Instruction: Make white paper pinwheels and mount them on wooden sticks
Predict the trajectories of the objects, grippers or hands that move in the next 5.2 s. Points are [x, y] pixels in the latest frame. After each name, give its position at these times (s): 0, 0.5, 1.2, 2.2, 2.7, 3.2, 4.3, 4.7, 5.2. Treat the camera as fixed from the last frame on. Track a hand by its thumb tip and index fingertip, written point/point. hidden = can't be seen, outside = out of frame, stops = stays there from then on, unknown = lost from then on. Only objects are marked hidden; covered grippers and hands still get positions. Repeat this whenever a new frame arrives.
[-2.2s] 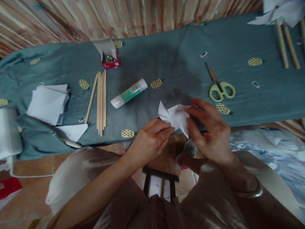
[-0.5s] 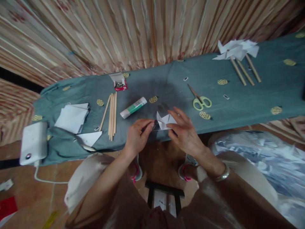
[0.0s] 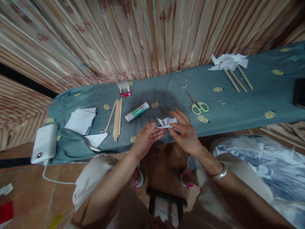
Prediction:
white paper pinwheel: [166, 123] [162, 126] [167, 130] [171, 128] stops
left hand: [157, 122]/[159, 124] [163, 126]/[163, 121] [169, 131]/[165, 123] [171, 130]/[166, 119] [171, 130]/[167, 119] [173, 131]/[168, 120] [171, 126]/[167, 119] [174, 127]/[170, 120] [173, 128]/[170, 120]
right hand: [171, 128]/[166, 129] [161, 144]/[160, 128] [174, 148]/[167, 133] [178, 131]/[179, 130] [179, 129]/[180, 130] [177, 130]/[180, 130] [180, 128]/[182, 123] [181, 132]/[173, 128] [182, 134]/[170, 130]

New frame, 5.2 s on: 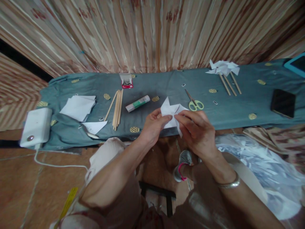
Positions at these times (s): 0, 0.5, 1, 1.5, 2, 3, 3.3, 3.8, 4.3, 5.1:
white paper pinwheel: [173, 115] [173, 116] [173, 116] [172, 115] [184, 120] [171, 110] [156, 101] [88, 78] [78, 80] [91, 82]
left hand: [174, 117]/[172, 111] [175, 117]/[171, 111] [174, 118]/[171, 111] [173, 117]/[168, 109] [186, 122]/[174, 107] [174, 112]/[168, 100] [156, 101]/[151, 93] [91, 79]/[86, 78] [78, 80]/[76, 79] [91, 82]/[88, 79]
right hand: [182, 123]/[172, 118] [182, 123]/[173, 117] [181, 123]/[173, 118] [179, 123]/[178, 112] [189, 123]/[185, 114] [170, 110]/[173, 104] [173, 95]/[171, 96] [131, 86]/[127, 87] [127, 83]/[126, 84] [140, 85]/[140, 88]

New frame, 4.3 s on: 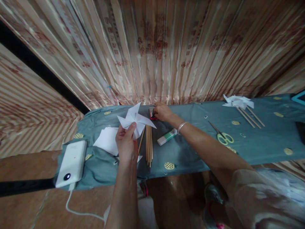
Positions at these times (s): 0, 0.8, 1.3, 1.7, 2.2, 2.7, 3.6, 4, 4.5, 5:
white paper pinwheel: [135, 122] [146, 123] [181, 133] [190, 136] [195, 138] [219, 146] [222, 146] [221, 147] [221, 149] [222, 149]
left hand: [137, 123]/[132, 119] [149, 125]/[141, 119] [183, 134]/[175, 126] [193, 137]/[184, 129] [197, 140]/[189, 131] [227, 149]/[214, 139] [231, 150]/[218, 136] [228, 151]/[219, 136] [228, 154]/[217, 138] [230, 154]/[217, 139]
right hand: [156, 114]/[155, 115] [173, 119]/[172, 120] [202, 144]/[199, 144] [201, 143]/[199, 143] [208, 145]/[205, 146] [223, 153]/[222, 153] [227, 152]/[225, 152] [227, 153]/[224, 154] [229, 154]/[227, 156] [229, 154]/[228, 152]

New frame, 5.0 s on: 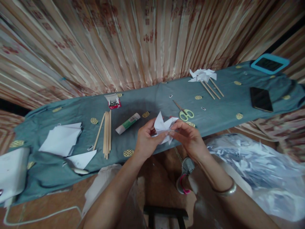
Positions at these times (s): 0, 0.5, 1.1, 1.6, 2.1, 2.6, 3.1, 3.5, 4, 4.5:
left hand: [171, 133]/[165, 120] [171, 134]/[165, 123] [170, 135]/[166, 132] stops
right hand: [170, 133]/[173, 131] [168, 134]/[167, 125] [167, 135]/[166, 131] [167, 135]/[167, 133] [167, 135]/[167, 133] [168, 134]/[169, 132] [168, 133]/[169, 132] [167, 133]/[168, 130] [167, 134]/[167, 133] [166, 134]/[167, 134]

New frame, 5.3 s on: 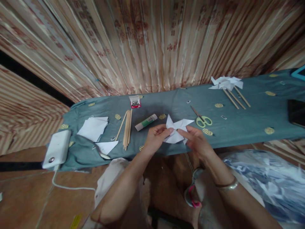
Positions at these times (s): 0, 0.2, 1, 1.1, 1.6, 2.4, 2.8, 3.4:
white paper pinwheel: [176, 129] [179, 125] [182, 125] [184, 125] [185, 145] [170, 148] [166, 146] [166, 144]
wooden stick: [121, 126] [121, 126] [119, 124] [116, 121] [170, 170] [171, 157] stops
left hand: [177, 130]/[174, 130] [162, 121]/[163, 122] [119, 121]/[120, 117] [117, 117]/[117, 113] [171, 158]/[169, 156] [171, 152]/[169, 153] stops
right hand: [177, 132]/[176, 130] [180, 126]/[179, 126] [184, 126]/[182, 125] [185, 125]/[183, 124] [187, 145]/[185, 143] [173, 146]/[172, 148] [172, 145]/[168, 145] [172, 143]/[168, 142]

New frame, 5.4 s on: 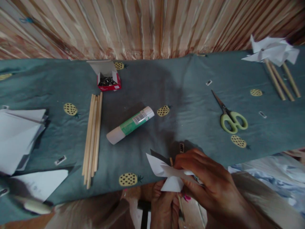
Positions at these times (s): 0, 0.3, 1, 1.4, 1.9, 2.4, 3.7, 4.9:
white paper pinwheel: [170, 173] [170, 172] [171, 167] [171, 163] [184, 166] [184, 164] [182, 160] [183, 161]
wooden stick: [178, 190] [178, 190] [180, 206] [181, 217] [191, 226] outside outside outside
right hand: [181, 171]/[175, 170] [180, 169]/[175, 171] [176, 164]/[173, 165] [175, 164]/[176, 163] [190, 167]/[195, 164] [191, 164]/[191, 162] [187, 162]/[186, 156] [188, 162]/[187, 159]

